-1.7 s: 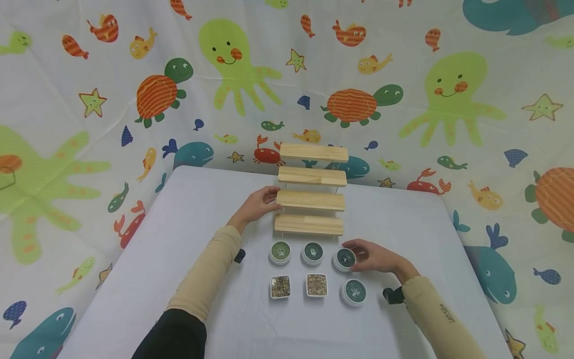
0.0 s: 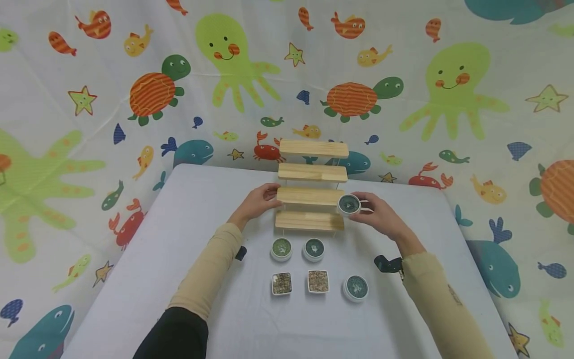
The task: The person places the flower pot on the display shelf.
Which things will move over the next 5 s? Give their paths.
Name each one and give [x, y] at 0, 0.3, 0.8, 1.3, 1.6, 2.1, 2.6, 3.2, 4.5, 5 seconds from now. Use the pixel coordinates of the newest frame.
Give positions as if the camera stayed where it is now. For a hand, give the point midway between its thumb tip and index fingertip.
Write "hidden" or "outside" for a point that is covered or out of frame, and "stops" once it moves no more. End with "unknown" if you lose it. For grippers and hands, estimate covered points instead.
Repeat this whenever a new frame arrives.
round white pot with dark green succulent: [349, 205] [344, 188] [337, 171] [331, 162] [327, 159] [318, 151] [310, 144] [302, 142] stops
right hand: [344, 206] [340, 189] [335, 173] [329, 163] [325, 161] [315, 151] [306, 145] [299, 142] [293, 140] [294, 140]

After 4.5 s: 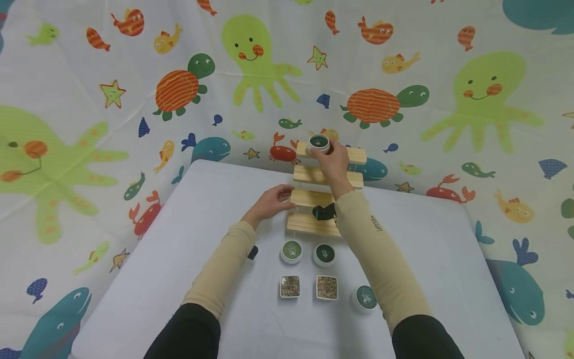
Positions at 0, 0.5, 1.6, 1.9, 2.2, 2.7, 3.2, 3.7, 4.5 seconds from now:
right hand: [312, 143] [313, 143] [332, 159] [335, 168] [340, 178] [352, 199] [354, 217] [358, 231] [361, 261]

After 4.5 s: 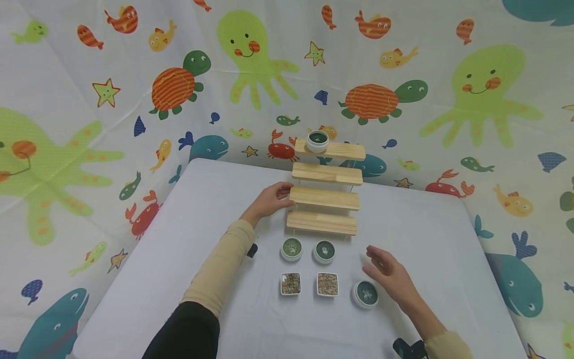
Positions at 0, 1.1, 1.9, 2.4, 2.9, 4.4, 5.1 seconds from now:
round white pot with blue-green succulent: [365, 294] [365, 294] [366, 294] [366, 293] [365, 274] [360, 208] [364, 190]
right hand: [361, 259] [359, 288] [360, 296] [359, 295] [358, 275] [356, 209] [360, 191]

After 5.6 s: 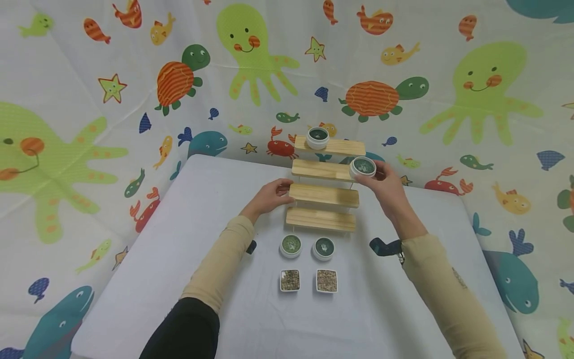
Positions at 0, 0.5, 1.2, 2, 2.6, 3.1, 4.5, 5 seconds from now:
round white pot with blue-green succulent: [362, 168] [362, 154] [357, 145] [352, 142] stops
right hand: [360, 168] [358, 155] [353, 146] [348, 142] [345, 142] [346, 142] [362, 175] [356, 196]

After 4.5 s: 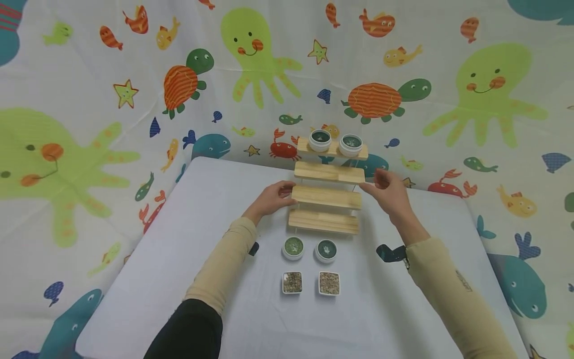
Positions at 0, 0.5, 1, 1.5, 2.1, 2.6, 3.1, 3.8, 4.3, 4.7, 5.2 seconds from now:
round white pot with pale-centered green succulent: [326, 250] [326, 250] [326, 250] [326, 250] [326, 250] [326, 250] [326, 250] [330, 243] [330, 242] [331, 241] [335, 231]
right hand: [365, 177] [359, 198] [349, 218] [340, 230] [333, 240] [329, 244] [326, 246] [327, 245] [326, 245] [327, 244] [331, 234]

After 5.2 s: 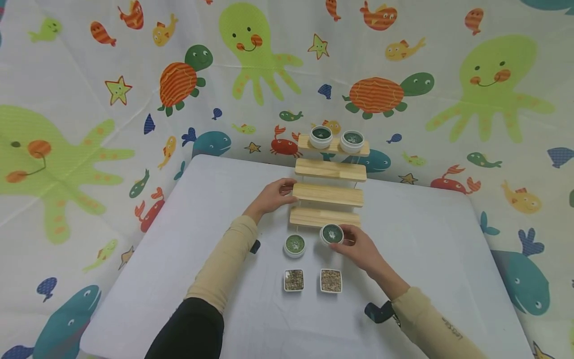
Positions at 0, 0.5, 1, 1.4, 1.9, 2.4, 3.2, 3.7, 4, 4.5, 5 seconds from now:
round white pot with pale-centered green succulent: [332, 235] [333, 220] [335, 207] [338, 194] [341, 182] [340, 173] [332, 166] [328, 164] [326, 163] stops
right hand: [329, 237] [331, 222] [333, 208] [336, 195] [338, 182] [338, 173] [330, 166] [326, 164] [324, 163] [321, 161] [318, 163]

